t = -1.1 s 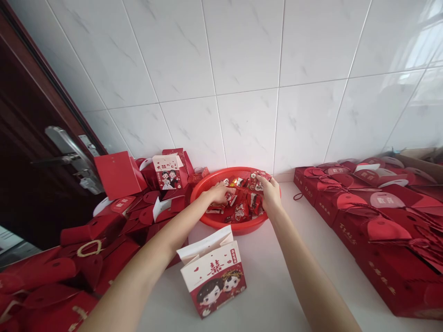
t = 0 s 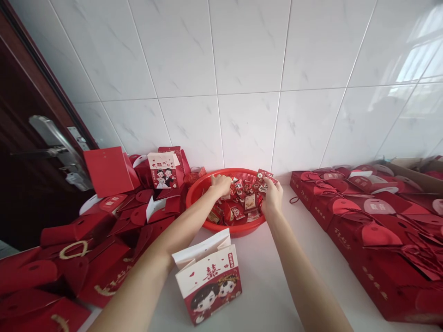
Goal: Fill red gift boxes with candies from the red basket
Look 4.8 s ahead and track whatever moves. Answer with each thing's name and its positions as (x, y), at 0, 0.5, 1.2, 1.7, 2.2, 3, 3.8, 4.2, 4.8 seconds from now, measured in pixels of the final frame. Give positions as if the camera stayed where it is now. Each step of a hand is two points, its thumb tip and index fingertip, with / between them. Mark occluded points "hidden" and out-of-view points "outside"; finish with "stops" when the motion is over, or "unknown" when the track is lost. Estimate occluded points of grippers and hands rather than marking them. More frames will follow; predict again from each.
left hand: (231, 195)/(229, 192) (238, 196)/(244, 195) (239, 198)/(240, 198) (247, 210)/(246, 208) (235, 201)/(244, 201) (250, 192)/(250, 193) (245, 217)/(255, 218) (251, 196)/(249, 193) (235, 197)/(237, 192)

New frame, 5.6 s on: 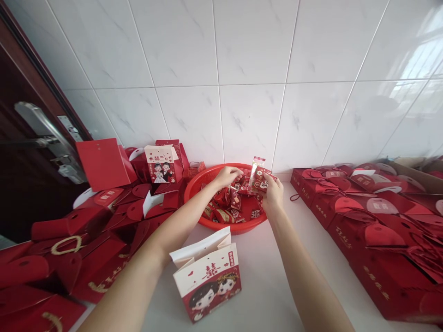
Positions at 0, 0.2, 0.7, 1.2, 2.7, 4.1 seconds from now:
bunch of red wrapped candies: (260, 179) (261, 179) (272, 177) (268, 177) (264, 178) (263, 178)
left hand: (220, 209)/(228, 190) (218, 222)/(226, 200) (256, 213)/(260, 209) (248, 192)/(251, 188) (214, 193)/(226, 194) (221, 191)/(229, 190)
right hand: (263, 174)/(266, 176) (266, 174)/(269, 177) (277, 175)/(280, 177) (274, 174)/(277, 178) (270, 174)/(273, 177) (268, 174)/(270, 177)

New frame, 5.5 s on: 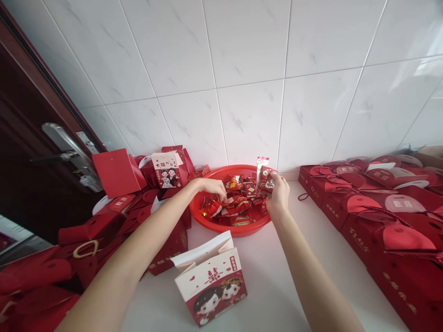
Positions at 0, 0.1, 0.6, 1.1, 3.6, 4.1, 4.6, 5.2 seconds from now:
left hand: (223, 200)/(225, 203) (225, 202)/(223, 204) (224, 200)/(237, 184) unknown

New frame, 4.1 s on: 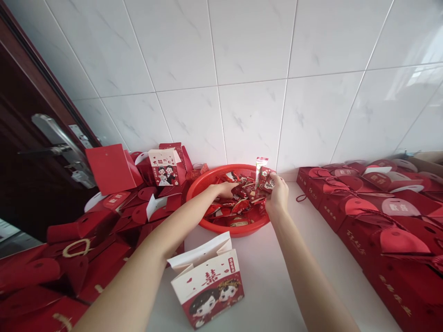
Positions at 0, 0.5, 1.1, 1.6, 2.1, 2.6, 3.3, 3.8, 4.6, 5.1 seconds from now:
cartoon couple gift box: (207, 282) (207, 282) (207, 282) (207, 282) (210, 289) (228, 271) (239, 272) (245, 270) (240, 269) (240, 268)
bunch of red wrapped candies: (265, 179) (264, 178) (263, 178) (253, 189) (246, 289) outside (239, 224) (242, 231) (238, 233) (244, 224)
left hand: (232, 199)/(239, 190) (239, 195)/(236, 198) (236, 195)/(241, 192) (212, 222)/(206, 223) (214, 255)/(212, 262) (239, 261)/(248, 256) (234, 261)/(246, 251) (229, 257)/(244, 246) (227, 254)/(243, 223) (224, 252)/(242, 226)

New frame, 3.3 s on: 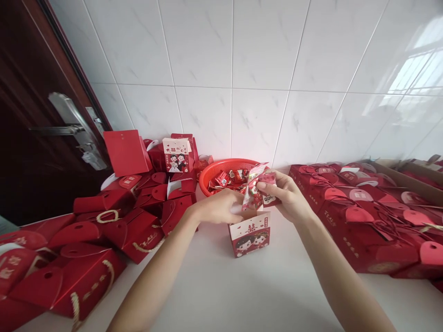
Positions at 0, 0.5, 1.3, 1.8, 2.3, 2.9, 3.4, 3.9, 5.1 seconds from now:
bunch of red wrapped candies: (260, 188) (261, 193) (250, 203) (258, 194) (255, 196) (250, 202) (267, 188) (263, 203) (251, 228)
left hand: (250, 219)/(257, 214) (245, 218)/(255, 212) (244, 215)/(253, 197) (241, 214)/(252, 200) (241, 214)/(249, 203) (241, 214)/(249, 203) (239, 215)/(247, 205) (245, 229)/(251, 228) (244, 236)/(257, 225)
right hand: (258, 183)/(260, 183) (257, 194)/(257, 192) (261, 205)/(260, 210) (252, 197)/(249, 196) (253, 191)/(249, 189) (256, 199)/(248, 200) (260, 184)/(261, 191) (265, 203)/(259, 205) (258, 225)/(245, 236)

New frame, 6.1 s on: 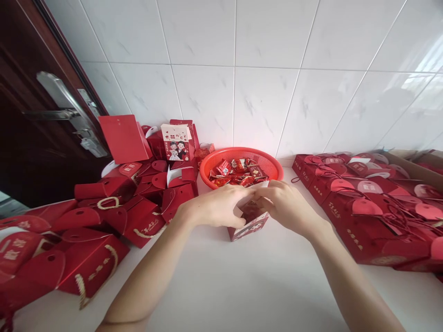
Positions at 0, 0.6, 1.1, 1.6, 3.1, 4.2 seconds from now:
bunch of red wrapped candies: (251, 210) (250, 215) (249, 213) (249, 206) (244, 206) (246, 202)
left hand: (245, 223)/(261, 207) (243, 225)/(261, 206) (246, 225)/(257, 211) (241, 222)/(257, 182) (237, 211)/(237, 199) (240, 211)/(240, 196)
right hand: (266, 197)/(256, 207) (259, 210)/(253, 221) (254, 212)/(250, 222) (251, 199)/(246, 206) (247, 204)/(241, 215) (251, 206)/(239, 212)

